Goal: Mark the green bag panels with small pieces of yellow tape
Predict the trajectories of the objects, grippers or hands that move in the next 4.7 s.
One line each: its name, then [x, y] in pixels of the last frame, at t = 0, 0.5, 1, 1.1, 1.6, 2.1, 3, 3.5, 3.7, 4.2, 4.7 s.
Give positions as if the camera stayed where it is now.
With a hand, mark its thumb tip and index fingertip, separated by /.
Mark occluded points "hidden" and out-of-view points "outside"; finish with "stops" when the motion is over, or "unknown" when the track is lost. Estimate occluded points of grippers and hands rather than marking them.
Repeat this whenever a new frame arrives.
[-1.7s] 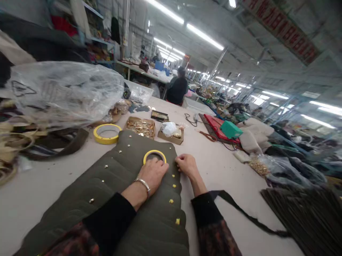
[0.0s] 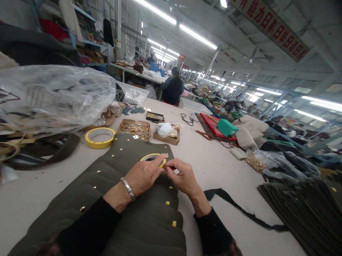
yellow tape roll: [152, 161] [151, 160] [151, 155] [151, 154] [147, 155] [148, 156] [148, 154] [149, 157] [153, 157] [157, 161] [153, 160]
left hand: [160, 169]/[166, 157] [162, 165]/[162, 169] [159, 163]/[161, 165] [160, 161]/[161, 163] [154, 166]/[158, 167] [156, 165]/[158, 168] [157, 163]/[160, 164] [158, 165]/[160, 167] [162, 163]/[165, 161] [164, 169]/[170, 158] [165, 165]/[165, 169]
right hand: [168, 168]/[163, 169] [168, 166]/[166, 167] [172, 162]/[170, 163] [172, 162]/[170, 163] [170, 169]/[168, 171] [170, 167]/[169, 161] [169, 174]/[169, 179] [172, 179]/[165, 177] [177, 175]/[170, 169] [171, 169]/[167, 168] [171, 167]/[169, 169]

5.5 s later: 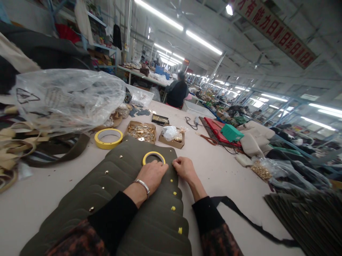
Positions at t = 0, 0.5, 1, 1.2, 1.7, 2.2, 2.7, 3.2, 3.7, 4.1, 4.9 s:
left hand: [161, 170]/[163, 174] [162, 170]/[164, 173] [163, 168]/[163, 170] [165, 167]/[166, 169] [166, 169]/[168, 172] [164, 176]/[165, 175] [165, 169]/[166, 171] [165, 171]/[173, 158] [167, 166]/[166, 170] [163, 170]/[165, 174] [162, 171]/[164, 174]
right hand: [175, 164]/[173, 166] [177, 163]/[175, 163] [174, 164]/[174, 168] [177, 171]/[175, 173] unknown

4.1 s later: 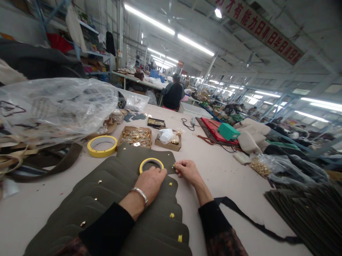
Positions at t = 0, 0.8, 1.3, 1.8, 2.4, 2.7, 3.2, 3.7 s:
yellow tape roll: [151, 168] [151, 168] [152, 163] [155, 163] [159, 168] [157, 168] [150, 168] [150, 167]
left hand: [161, 175]/[163, 179] [160, 176]/[162, 179] [162, 171]/[163, 173] [163, 170]/[166, 172] [166, 175]/[171, 167] [167, 173]/[166, 177] [160, 175]/[161, 178] [160, 175]/[161, 178]
right hand: [176, 164]/[175, 167] [178, 164]/[175, 161] [174, 168]/[173, 172] [173, 186]/[175, 191] [174, 176]/[170, 178] [173, 176]/[171, 178] [176, 172]/[175, 176] [175, 172]/[173, 174]

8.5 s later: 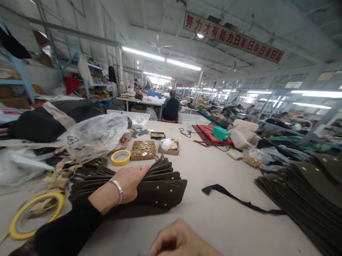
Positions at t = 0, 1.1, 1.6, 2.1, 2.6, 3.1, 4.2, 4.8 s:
yellow tape roll: [37, 215] [37, 215] [37, 215] [37, 215] [37, 215] [37, 215] outside outside
stack of green bag panels: [131, 188] [132, 184] [141, 186] [134, 195] [134, 202] [130, 207] stops
left hand: [132, 191]/[151, 167] [144, 187]/[148, 156] [146, 186]/[147, 161] [143, 202]/[153, 186] [145, 220]/[151, 196] [13, 247]/[26, 224] outside outside
right hand: [166, 232]/[165, 233] [181, 164]/[171, 161] [176, 157]/[166, 161] [175, 161]/[170, 162] [183, 165]/[178, 163] [192, 174]/[188, 172] outside outside

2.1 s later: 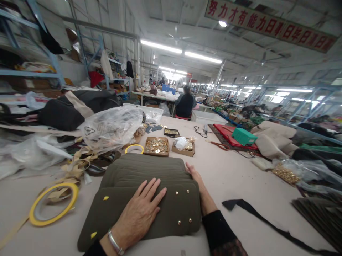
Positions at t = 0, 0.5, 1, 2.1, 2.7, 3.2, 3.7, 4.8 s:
yellow tape roll: [54, 203] [54, 203] [54, 203] outside outside outside outside [153, 241]
stack of green bag panels: [145, 198] [146, 208] [141, 213] stops
left hand: [155, 206]/[167, 190] [156, 230]/[165, 204] [26, 238]/[41, 213] unknown
right hand: [192, 164]/[186, 163] [202, 170]/[194, 166] [212, 184]/[206, 179] outside outside outside outside [187, 250]/outside

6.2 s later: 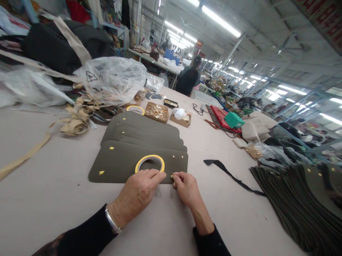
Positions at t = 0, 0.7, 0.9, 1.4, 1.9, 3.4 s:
yellow tape roll: [150, 168] [154, 173] [153, 173] [156, 163] [155, 164] [159, 177]
left hand: [157, 180]/[164, 178] [165, 183]/[169, 177] [163, 179]/[166, 181] [165, 175]/[165, 179] [165, 175]/[165, 179] [170, 187]/[172, 172]
right hand: [176, 175]/[172, 176] [173, 183]/[168, 186] [173, 181]/[168, 183] [176, 157]/[175, 160] [175, 156]/[173, 154] [177, 186]/[171, 186]

